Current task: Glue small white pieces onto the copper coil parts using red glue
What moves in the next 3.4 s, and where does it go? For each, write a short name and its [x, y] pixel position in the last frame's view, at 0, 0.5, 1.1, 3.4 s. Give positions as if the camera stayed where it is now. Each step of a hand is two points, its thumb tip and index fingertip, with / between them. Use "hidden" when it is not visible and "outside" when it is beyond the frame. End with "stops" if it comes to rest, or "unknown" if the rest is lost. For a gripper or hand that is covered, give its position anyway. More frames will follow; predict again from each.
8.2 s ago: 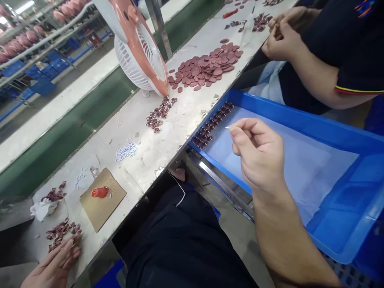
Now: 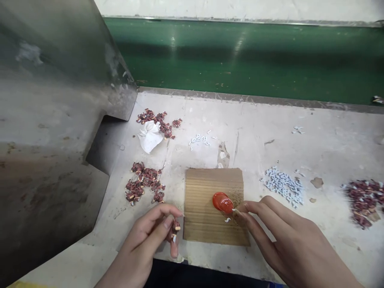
thin applicator stick: [235, 210] [247, 211] [234, 209] [268, 157]
copper coil part: [175, 230] [163, 224] [164, 228] [258, 155]
left hand: [173, 212]/[182, 220] [171, 219]/[174, 224] [168, 233]/[163, 222] [189, 236]/[187, 213]
right hand: [245, 216]/[239, 216] [258, 220]/[251, 217] [243, 214]/[238, 214] [274, 164]/[259, 167]

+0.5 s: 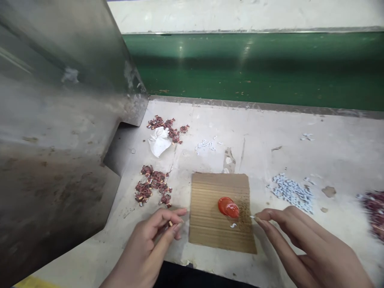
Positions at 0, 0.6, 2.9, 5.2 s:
thin applicator stick: [253, 217] [240, 214] [274, 164] [257, 224]
copper coil part: [170, 225] [171, 228] [264, 161] hidden
left hand: [177, 221]/[181, 225] [175, 233]/[170, 223] [195, 237]/[194, 214] [195, 225]/[206, 218]
right hand: [264, 225]/[257, 222] [249, 219]/[244, 219] [280, 171]/[265, 173] [258, 229]/[252, 237]

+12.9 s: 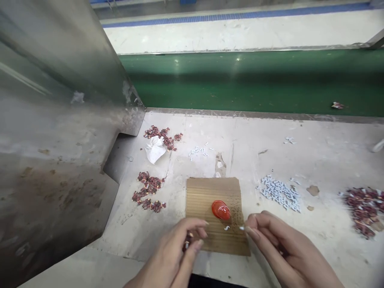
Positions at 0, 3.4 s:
copper coil part: [188, 238] [231, 238]
small white piece: [241, 228] [245, 245]
left hand: [194, 242]/[205, 227] [215, 276]/[207, 241]
right hand: [247, 223]/[244, 233] [254, 209]/[240, 205]

